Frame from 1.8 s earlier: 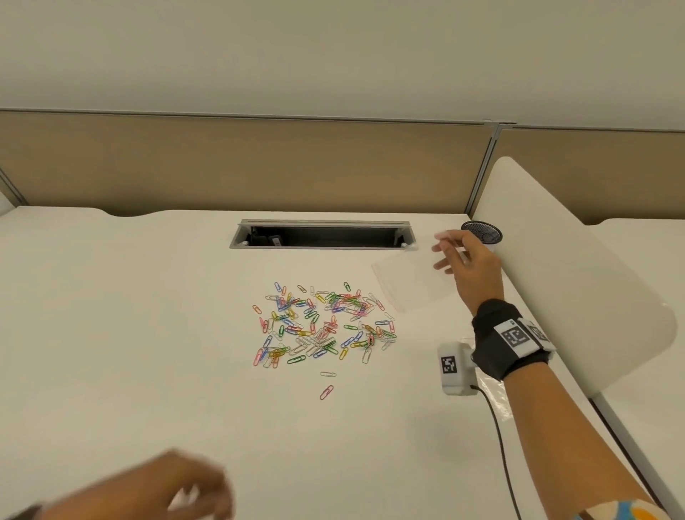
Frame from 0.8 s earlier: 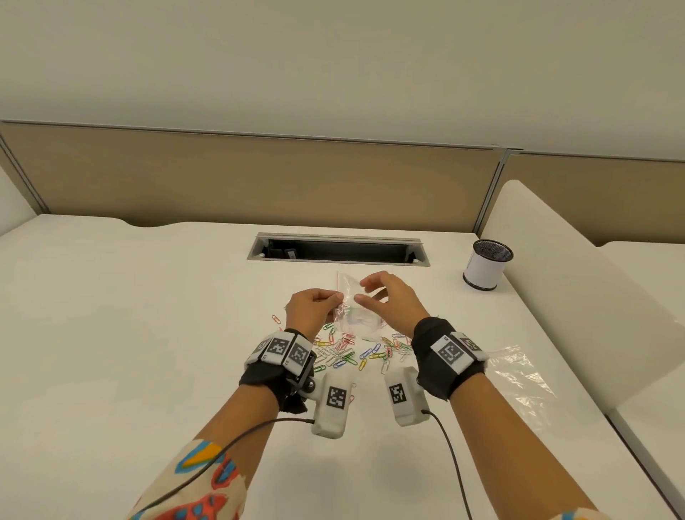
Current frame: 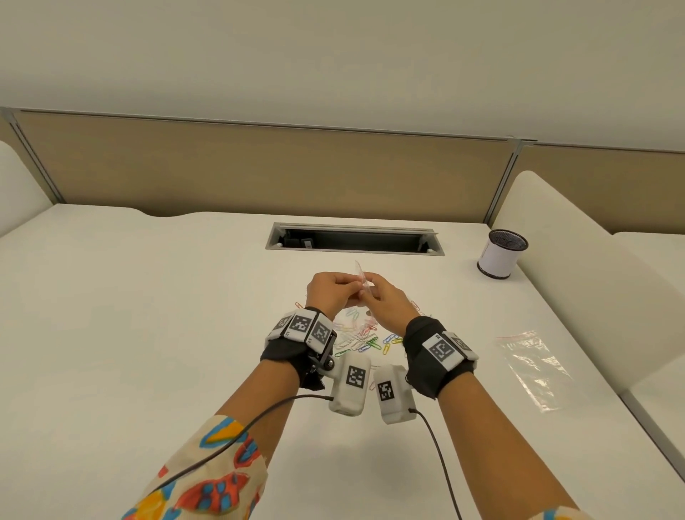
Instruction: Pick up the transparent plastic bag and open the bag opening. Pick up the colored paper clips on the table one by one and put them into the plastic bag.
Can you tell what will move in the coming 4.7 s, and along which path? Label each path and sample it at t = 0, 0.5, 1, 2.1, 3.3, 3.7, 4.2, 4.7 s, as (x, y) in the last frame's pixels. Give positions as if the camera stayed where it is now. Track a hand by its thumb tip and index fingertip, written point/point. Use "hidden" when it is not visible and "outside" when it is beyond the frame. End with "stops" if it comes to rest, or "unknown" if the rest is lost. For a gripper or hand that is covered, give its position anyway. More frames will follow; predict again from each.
transparent plastic bag: (356, 307) (389, 285) (395, 285) (358, 294) (354, 310) (352, 308) stops
pile of colored paper clips: (360, 341) (360, 341) (360, 341) (360, 341) (360, 341) (360, 341) (360, 341) (378, 317)
left hand: (361, 284)/(362, 280) (377, 273)/(375, 273) (398, 288)/(395, 263) (380, 299)/(352, 265) (378, 317)/(353, 284) (375, 316)/(352, 284) (374, 315)/(350, 285) (369, 311)/(346, 282)
right hand: (359, 287)/(357, 274) (405, 276)/(398, 260) (391, 305)/(398, 269) (397, 354)/(415, 325) (390, 308)/(385, 304) (360, 288)/(354, 284) (395, 282)/(387, 279) (366, 365)/(369, 328)

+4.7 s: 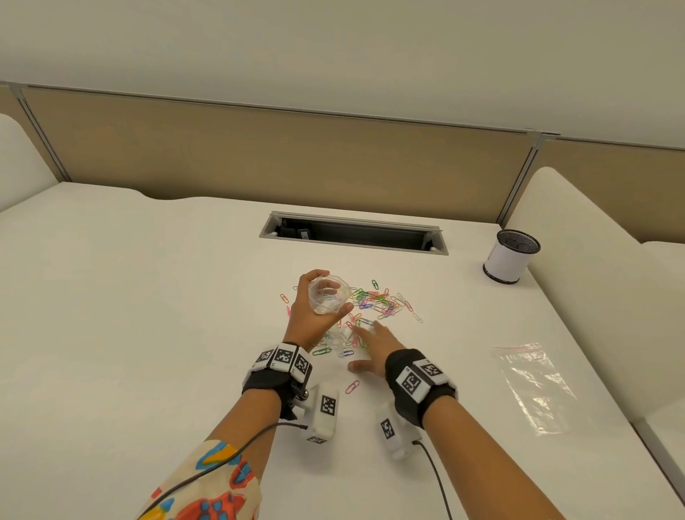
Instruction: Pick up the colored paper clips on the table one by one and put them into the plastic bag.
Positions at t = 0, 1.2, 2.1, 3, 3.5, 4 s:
transparent plastic bag: (330, 300) (334, 305) (294, 280) (265, 264) (294, 279) (311, 289)
pile of colored paper clips: (360, 314) (347, 326) (347, 326) (340, 302) (352, 304) (358, 321)
left hand: (351, 308)/(328, 275) (359, 314)/(333, 278) (317, 284)/(290, 256) (287, 263)/(259, 239) (315, 282)/(292, 255) (332, 296)/(309, 265)
right hand: (347, 365)/(355, 327) (331, 280)/(330, 278) (358, 346)/(352, 343) (312, 353)/(322, 321) (350, 340)/(343, 327) (362, 294)/(360, 288)

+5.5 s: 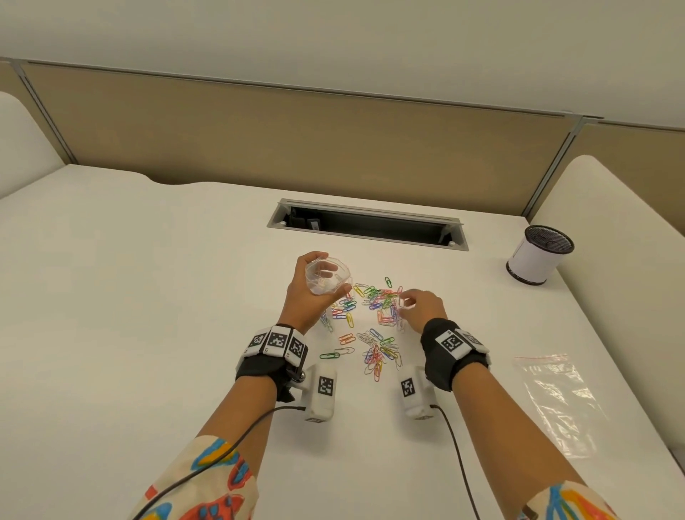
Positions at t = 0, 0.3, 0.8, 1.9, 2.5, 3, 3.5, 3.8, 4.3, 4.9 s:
transparent plastic bag: (327, 281) (328, 279) (332, 284) (352, 293) (391, 308) (442, 311) (435, 306) (431, 305) (426, 312) (419, 314)
pile of colored paper clips: (370, 322) (364, 322) (365, 327) (356, 352) (356, 352) (356, 352) (370, 329) (378, 328) (377, 332) (396, 344)
left hand: (347, 288)/(324, 256) (348, 287)/(325, 255) (352, 291)/(329, 259) (374, 302)/(352, 268) (421, 335)/(395, 270) (340, 320)/(315, 294) (358, 323)/(333, 286) (370, 338)/(369, 321) (355, 332)/(360, 331) (429, 287)/(429, 282)
right hand: (398, 307)/(403, 293) (369, 320)/(381, 289) (386, 316)/(382, 312) (379, 269)/(375, 253) (367, 318)/(382, 284) (425, 309)/(443, 286) (416, 306)/(436, 283) (412, 306)/(431, 283) (404, 314)/(423, 292) (391, 317)/(409, 288)

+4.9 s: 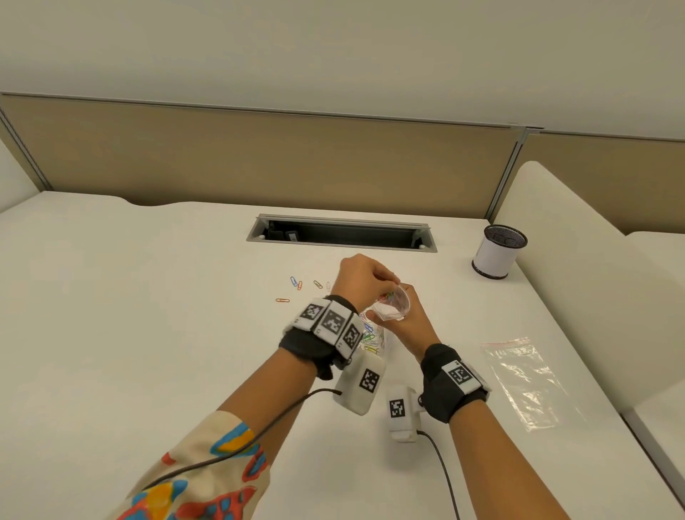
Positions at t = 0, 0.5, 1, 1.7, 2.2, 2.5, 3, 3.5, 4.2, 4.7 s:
pile of colored paper clips: (370, 336) (370, 336) (352, 325) (353, 323) (369, 341) (369, 341) (369, 341) (369, 341) (360, 329) (361, 328)
left hand: (396, 281)/(396, 277) (399, 276)/(400, 276) (357, 358)/(316, 329) (346, 347)/(349, 345) (360, 306)/(359, 302) (394, 282)/(392, 276) (403, 287)/(402, 281) (347, 370)/(317, 336) (379, 354)/(360, 312) (355, 337)/(360, 330)
right hand: (364, 312)/(381, 285) (369, 314)/(384, 288) (385, 310)/(401, 289) (380, 313)/(396, 291) (380, 315)/(396, 294) (373, 313)/(390, 290) (374, 316)/(388, 291) (386, 316)/(403, 295) stops

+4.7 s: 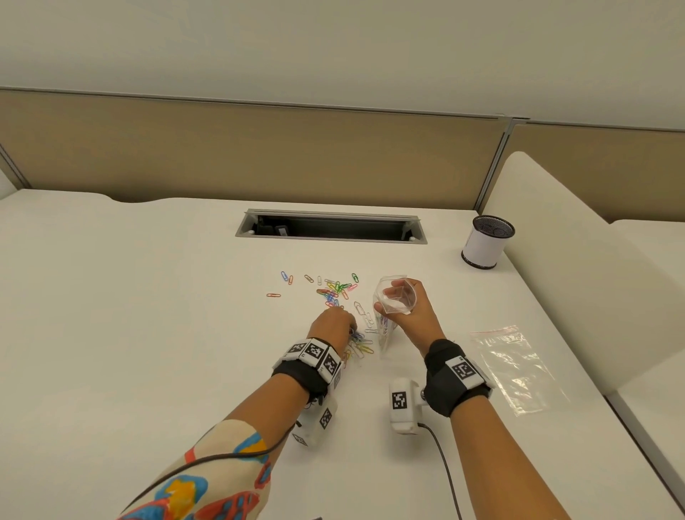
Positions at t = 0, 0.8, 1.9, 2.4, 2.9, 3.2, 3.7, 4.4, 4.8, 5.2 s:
transparent plastic bag: (393, 303) (390, 303) (358, 291) (329, 287) (304, 283) (295, 281) (291, 284) (292, 285) (291, 284) (298, 285)
pile of colored paper clips: (351, 319) (346, 346) (346, 346) (346, 346) (337, 332) (333, 331) (328, 333) (318, 329) (312, 324) (312, 324)
left hand: (347, 330)/(352, 322) (392, 278)/(391, 271) (374, 327)/(356, 278) (340, 285)/(330, 273) (319, 276)/(304, 262) (311, 274)/(293, 261) (308, 280)/(287, 262) (307, 283)/(286, 260) (309, 286)/(288, 264) (314, 287)/(293, 266)
right hand: (376, 307)/(391, 286) (368, 307)/(384, 286) (346, 292)/(359, 272) (330, 277)/(340, 257) (352, 328)/(378, 309) (332, 346)/(353, 311) (336, 359)/(346, 321) (329, 343)/(323, 332) (333, 328)/(333, 323) (313, 270)/(312, 264)

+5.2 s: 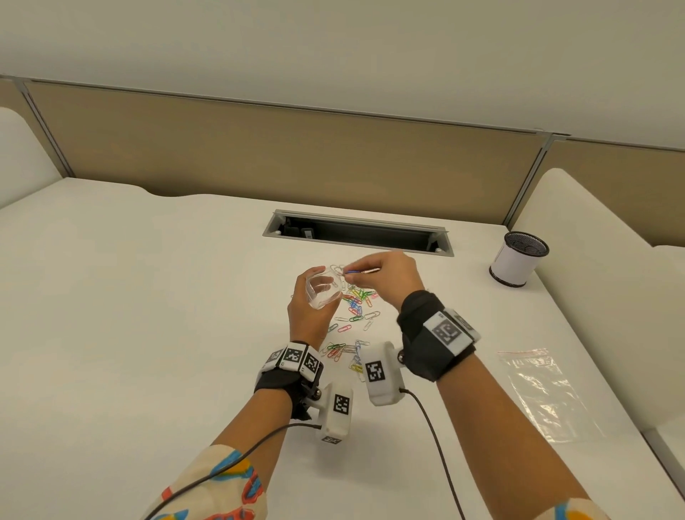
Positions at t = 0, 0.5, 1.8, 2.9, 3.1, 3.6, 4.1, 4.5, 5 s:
transparent plastic bag: (325, 289) (316, 292) (272, 246) (270, 246) (268, 249) (280, 257) (286, 268) (291, 276) (297, 279)
pile of colored paper clips: (351, 327) (351, 327) (341, 334) (339, 342) stops
left hand: (342, 293)/(322, 270) (337, 290)/(315, 271) (288, 241)/(270, 224) (285, 242)/(268, 225) (283, 245)/(266, 228) (296, 252)/(279, 235) (302, 263)/(285, 245) (306, 272)/(290, 252) (312, 275)/(295, 255)
right hand: (343, 276)/(343, 270) (317, 280)/(312, 278) (331, 303)/(335, 287) (322, 282)/(307, 272) (313, 288)/(295, 288) (343, 300)/(324, 302) (351, 325)/(333, 319) (392, 317)/(380, 303) (365, 375)/(362, 328)

